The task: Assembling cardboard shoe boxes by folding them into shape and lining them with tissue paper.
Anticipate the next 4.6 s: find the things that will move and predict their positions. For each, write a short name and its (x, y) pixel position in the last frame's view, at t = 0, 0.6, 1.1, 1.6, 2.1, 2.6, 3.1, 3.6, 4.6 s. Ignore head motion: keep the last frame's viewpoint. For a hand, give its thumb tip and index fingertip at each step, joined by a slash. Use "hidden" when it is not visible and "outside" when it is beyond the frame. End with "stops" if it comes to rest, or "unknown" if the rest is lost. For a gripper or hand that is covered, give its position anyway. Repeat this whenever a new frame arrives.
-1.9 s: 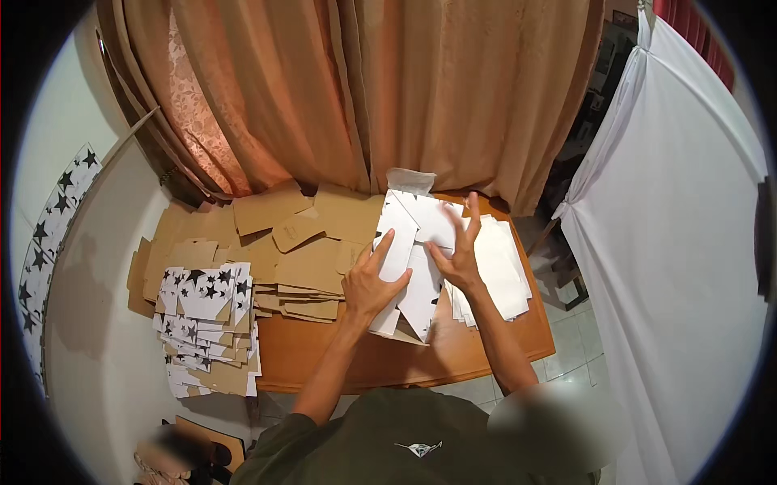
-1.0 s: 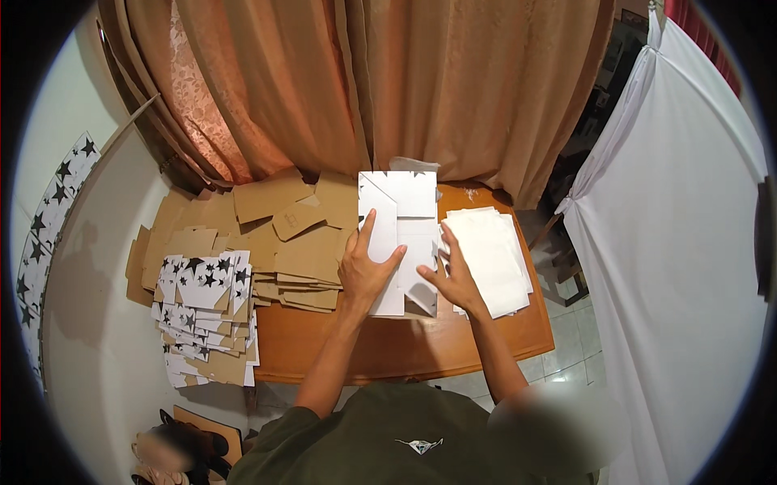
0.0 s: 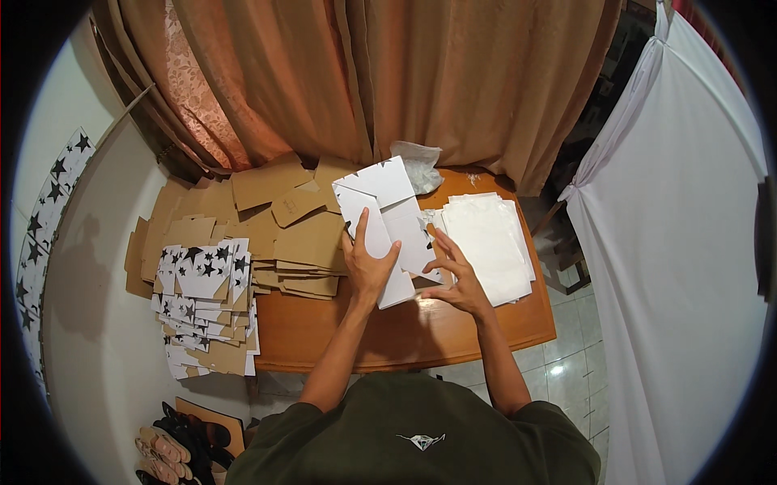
white shoe box with black stars: (388, 230) (383, 218) (382, 215) (382, 215) (379, 213) (379, 198) (397, 193) (408, 208) (402, 291)
left hand: (397, 245)/(366, 207) (392, 232)/(364, 193) (393, 234)/(362, 193) (395, 236)/(361, 195) (393, 232)/(354, 195) (394, 225)/(326, 202) (327, 217)/(308, 190) (347, 248)/(329, 218) (369, 326)/(353, 305)
right hand: (421, 299)/(426, 271) (412, 291)/(425, 276) (405, 261)/(427, 255) (407, 250)/(439, 234) (411, 252)/(432, 235) (424, 245)/(447, 225) (432, 255)/(488, 211) (491, 241)/(489, 214) (444, 314)/(453, 291)

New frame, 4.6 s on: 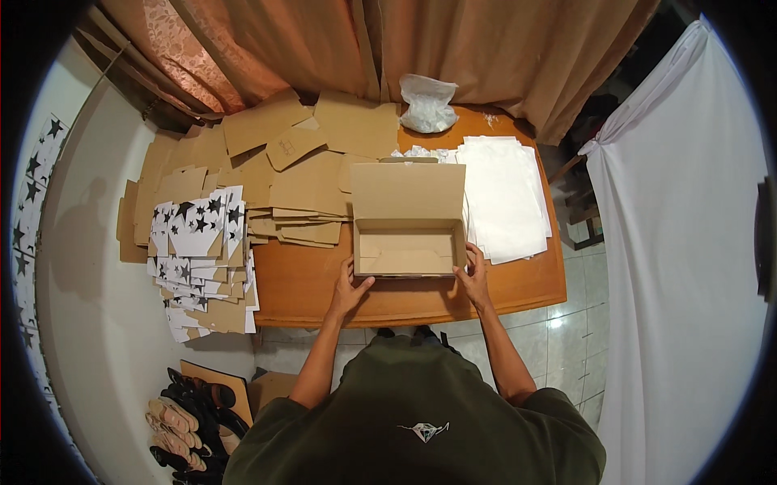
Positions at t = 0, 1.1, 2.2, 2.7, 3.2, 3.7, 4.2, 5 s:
white tissue paper sheet: (505, 198) (505, 198) (505, 198) (505, 198) (499, 197) (528, 192) (510, 168) (409, 234)
left hand: (373, 278)/(355, 254) (361, 272)/(357, 257) (440, 243)/(436, 224) (500, 232)/(495, 221) (492, 243)/(492, 233) (511, 188)/(509, 185) (475, 177)/(480, 176) (354, 243)/(351, 237)
right hand: (454, 267)/(465, 242) (446, 270)/(457, 251) (494, 260)/(511, 244) (521, 238)/(529, 220) (506, 246)/(509, 225) (563, 196)/(554, 182) (533, 196)/(524, 185) (460, 225)/(469, 210)

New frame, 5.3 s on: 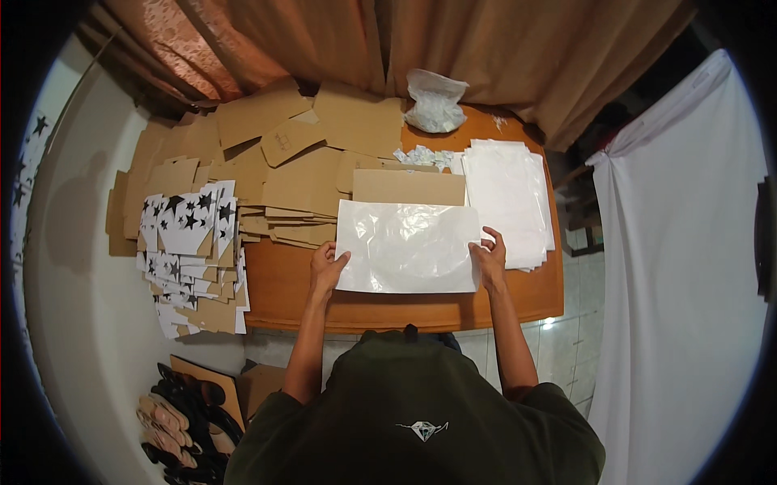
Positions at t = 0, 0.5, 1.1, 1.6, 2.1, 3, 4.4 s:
white tissue paper sheet: (408, 247) (408, 250) (407, 249) (407, 256) (405, 264) (404, 266) (403, 258)
left hand: (348, 253)/(345, 247) (353, 255)/(348, 249) (388, 266)/(395, 248) (388, 277)/(392, 246) (385, 277)/(393, 250) (376, 268)/(393, 247) (414, 184)/(412, 173)
right hand: (468, 245)/(482, 229) (469, 249)/(485, 234) (427, 264)/(423, 244) (420, 272)/(413, 246) (419, 267)/(409, 249) (422, 265)/(411, 254) (436, 198)/(434, 181)

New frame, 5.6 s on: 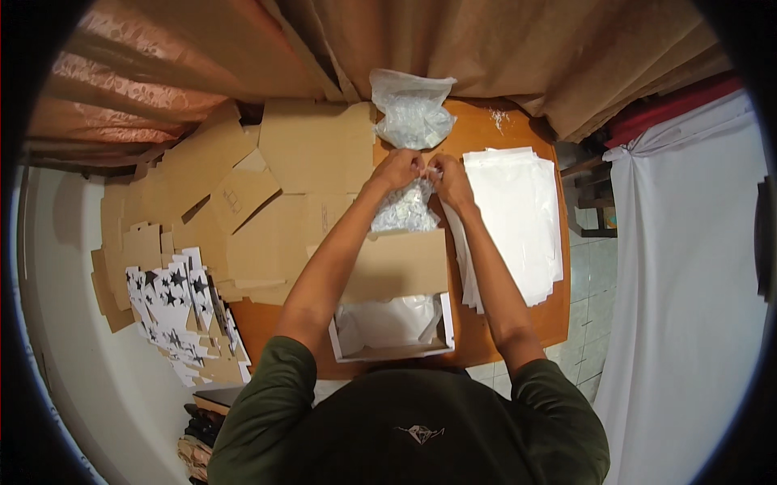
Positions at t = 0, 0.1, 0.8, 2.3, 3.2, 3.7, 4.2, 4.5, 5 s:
white shoe box with black stars: (391, 303) (391, 303) (391, 303) (381, 325) (385, 313) (387, 307) stops
small silica gel packet: (426, 172) (433, 168) (399, 303) hidden hidden hidden hidden hidden hidden
left hand: (421, 172)/(419, 166) (427, 173)/(427, 166) (393, 308)/(391, 300) (359, 275)/(353, 253) (374, 329)/(374, 319) (376, 328)/(378, 322) stops
right hand: (431, 172)/(435, 165) (432, 169)/(438, 162) (409, 306)/(405, 290) (406, 266)/(406, 240) (406, 326)/(405, 317) (412, 329)/(407, 318) stops

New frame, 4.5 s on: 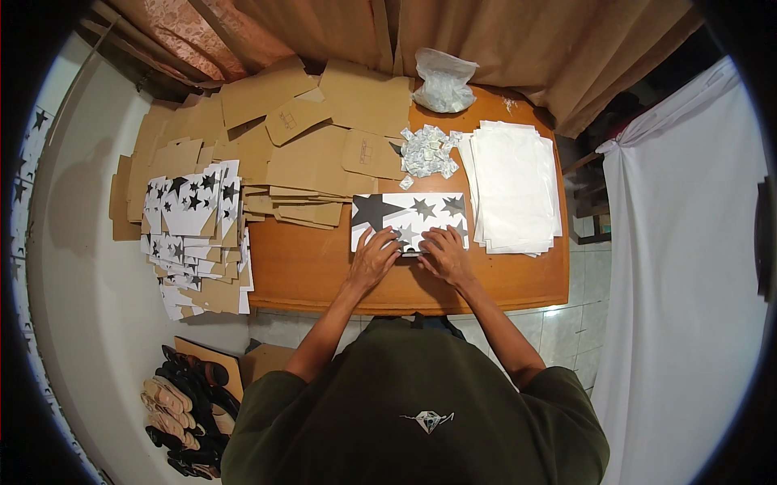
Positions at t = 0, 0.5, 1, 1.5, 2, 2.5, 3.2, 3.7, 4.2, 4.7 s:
left hand: (397, 255)/(397, 247) (396, 255)/(398, 248) (397, 257)/(398, 249) (402, 257)/(401, 252) (403, 257)/(403, 252) (403, 257)/(402, 252) (395, 251)/(398, 245) (402, 258)/(402, 249) (404, 255)/(405, 250) (410, 259)/(409, 237)

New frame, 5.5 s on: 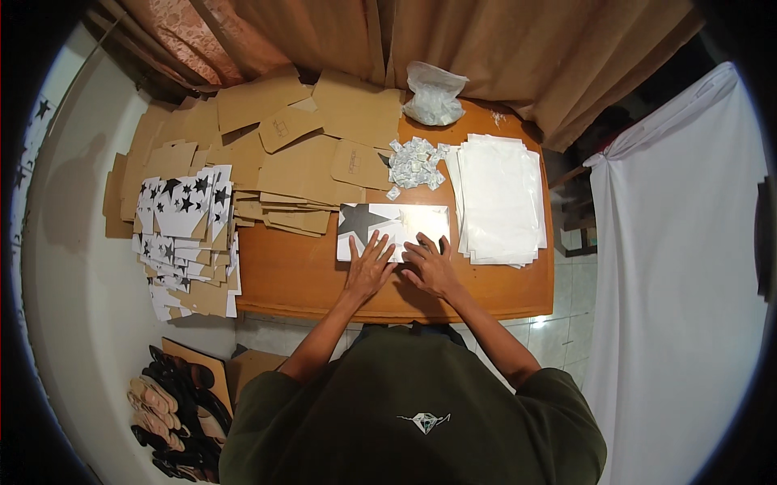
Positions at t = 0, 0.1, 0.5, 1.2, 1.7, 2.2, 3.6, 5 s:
white shoe box with black stars: (393, 232) (393, 232) (384, 231) (369, 283) (279, 430) outside hidden hidden
left hand: (396, 266)/(394, 246) (402, 267)/(397, 246) (435, 276)/(418, 269) (406, 322)/(369, 327) (337, 457)/(307, 481) outside unknown
right hand: (411, 267)/(409, 253) (419, 259)/(416, 240) (438, 218)/(436, 195) (424, 285)/(408, 256) (335, 420)/(312, 425) outside unknown

